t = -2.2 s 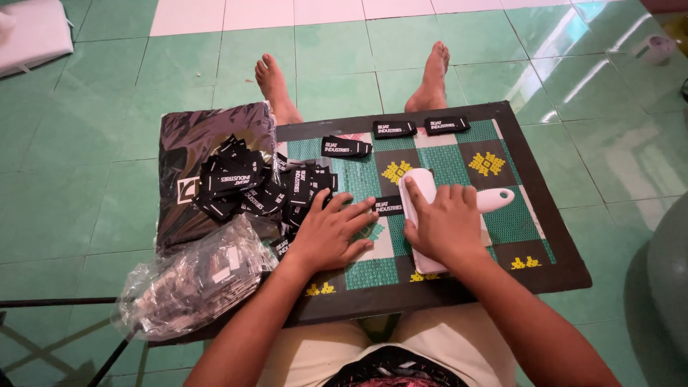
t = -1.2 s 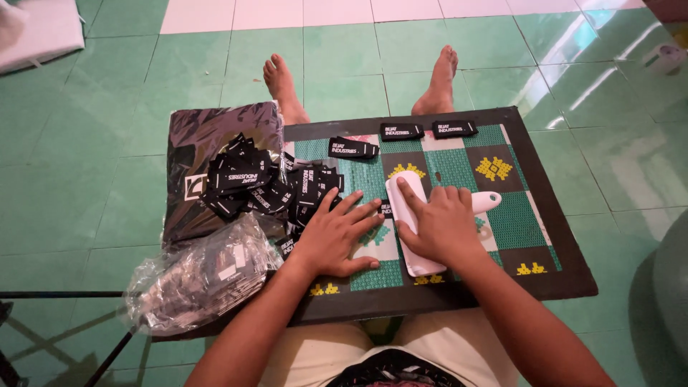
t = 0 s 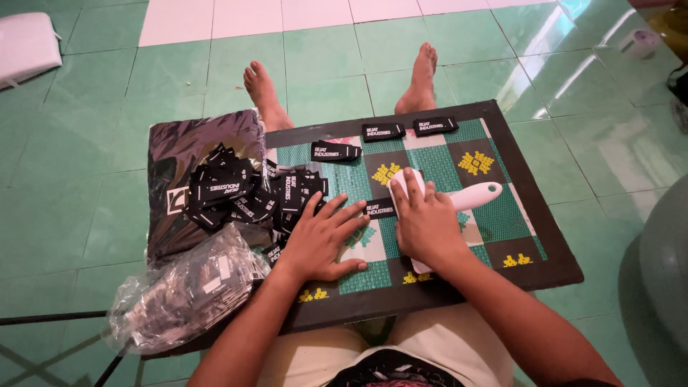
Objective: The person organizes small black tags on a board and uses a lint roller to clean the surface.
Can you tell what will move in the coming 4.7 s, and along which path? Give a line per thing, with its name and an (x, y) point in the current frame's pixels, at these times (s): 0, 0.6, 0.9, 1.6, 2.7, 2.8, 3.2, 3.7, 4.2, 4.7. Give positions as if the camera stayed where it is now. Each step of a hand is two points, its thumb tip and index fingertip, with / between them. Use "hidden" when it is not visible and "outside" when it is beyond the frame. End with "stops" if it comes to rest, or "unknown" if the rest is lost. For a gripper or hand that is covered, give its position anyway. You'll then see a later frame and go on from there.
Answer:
white lint roller: (425, 218) (447, 209) (410, 222) (401, 224) (407, 223) (409, 223) (419, 221) (448, 220) (405, 221) (401, 223)
small black printed tag: (383, 207) (385, 207) (372, 209) (368, 210) (373, 209) (374, 209) (379, 208) (384, 207) (369, 210) (367, 210)
right hand: (400, 221)/(395, 182) (425, 203)/(431, 165) (386, 218)/(385, 179) (380, 225)/(372, 185) (386, 226)/(380, 186) (387, 227)/(381, 187) (399, 223)/(392, 186) (426, 219)/(428, 178) (383, 218)/(381, 180) (380, 224)/(373, 189)

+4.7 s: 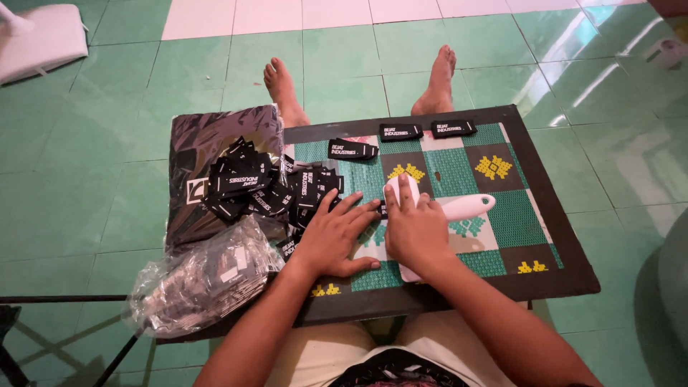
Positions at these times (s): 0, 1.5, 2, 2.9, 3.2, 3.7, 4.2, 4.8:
white lint roller: (415, 225) (429, 226) (449, 224) (419, 224) (416, 224) (416, 223) (427, 224) (462, 222)
small black printed tag: (383, 210) (393, 209) (398, 208) (385, 210) (383, 210) (384, 210) (390, 208) (399, 208)
right hand: (394, 224)/(388, 189) (414, 225)/(403, 190) (429, 222)/(424, 186) (396, 219)/(393, 184) (396, 222)/(389, 186) (399, 218)/(390, 188) (412, 218)/(399, 188) (440, 218)/(436, 185)

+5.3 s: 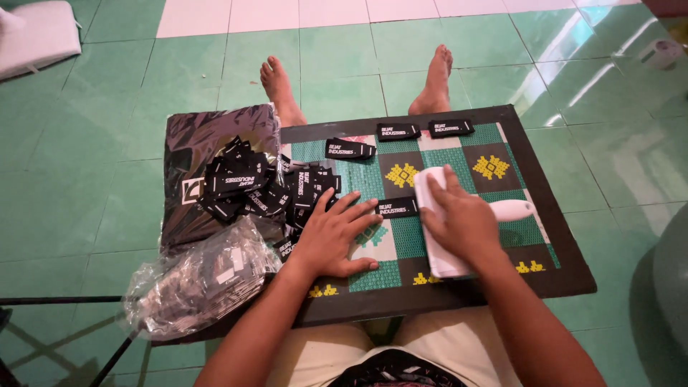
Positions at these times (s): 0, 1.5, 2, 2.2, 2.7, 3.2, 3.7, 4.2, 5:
white lint roller: (449, 220) (437, 228) (463, 226) (433, 220) (419, 220) (430, 219) (447, 218) (438, 213) (445, 211)
right hand: (424, 209)/(426, 177) (423, 220)/(413, 189) (440, 216)/(443, 183) (410, 211)/(408, 179) (395, 215)/(389, 184) (407, 212)/(403, 182) (422, 211)/(419, 180) (415, 208)/(412, 174) (417, 208)/(409, 179)

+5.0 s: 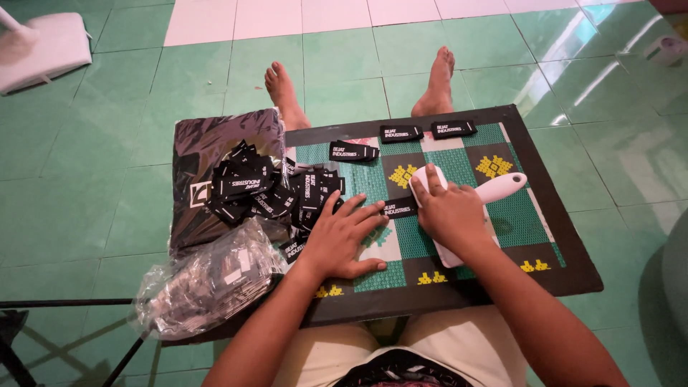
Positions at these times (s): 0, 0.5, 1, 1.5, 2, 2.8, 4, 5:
white lint roller: (449, 212) (474, 211) (428, 222) (429, 223) (463, 220) (495, 213) stops
small black printed tag: (401, 207) (402, 208) (392, 210) (393, 209) (404, 207) (404, 208) (393, 210) (394, 193)
left hand: (390, 270)/(386, 219) (390, 270)/(386, 221) (390, 269)/(385, 221) (391, 268)/(386, 221) (391, 270)/(386, 221) (392, 271)/(387, 222) (391, 271)/(385, 224) (384, 214)/(366, 187)
right hand: (422, 209)/(414, 180) (447, 202)/(447, 169) (401, 216)/(395, 186) (411, 213)/(399, 188) (441, 213)/(431, 185) (425, 214)/(421, 200) (395, 211)/(397, 200) (393, 179)/(395, 174)

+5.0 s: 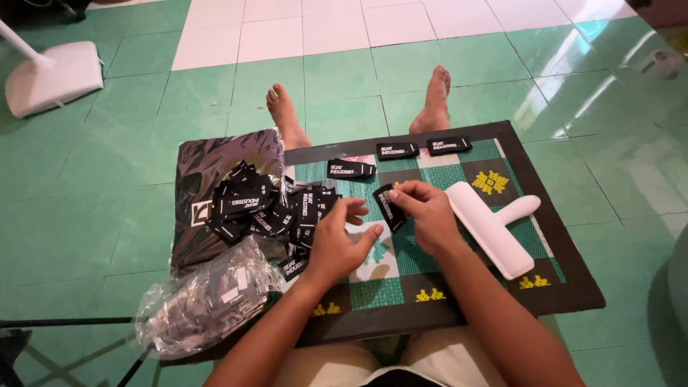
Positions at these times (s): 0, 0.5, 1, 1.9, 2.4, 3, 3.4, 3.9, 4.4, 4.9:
small black printed tag: (390, 207) (389, 209) (387, 235) (381, 215) (382, 214) (384, 223) stops
left hand: (380, 229)/(362, 203) (383, 226)/(380, 228) (373, 246)/(369, 243) (355, 213)/(361, 212) (359, 216)/(361, 208) (361, 229)/(364, 223) (368, 232)/(365, 226) (370, 237)/(365, 225) stops
right hand: (389, 194)/(391, 190) (396, 199)/(396, 198) (393, 218)/(393, 215) (396, 202)/(395, 196) (398, 203)/(398, 193) (400, 215)/(397, 204) (401, 216)/(397, 205) stops

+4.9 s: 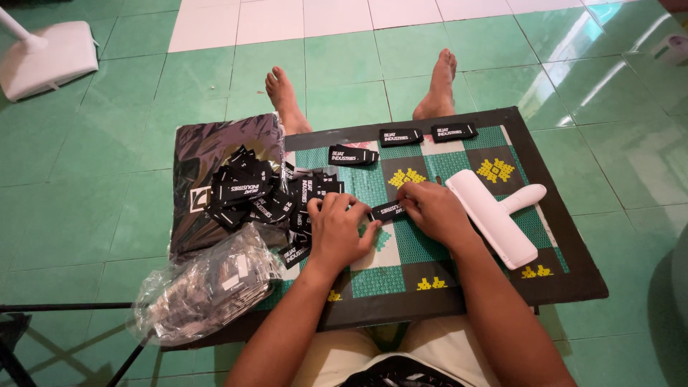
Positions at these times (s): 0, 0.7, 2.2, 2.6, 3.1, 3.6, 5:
white lint roller: (496, 216) (496, 216) (496, 216) (496, 216) (494, 216) (434, 221) (416, 227)
left hand: (376, 224)/(367, 213) (381, 225)/(373, 213) (378, 275)/(379, 229) stops
right hand: (404, 204)/(402, 199) (404, 208)/(407, 202) (406, 208)/(408, 204) (413, 206)/(412, 195) (470, 224)/(472, 177) (409, 224)/(411, 181) (393, 232)/(383, 192)

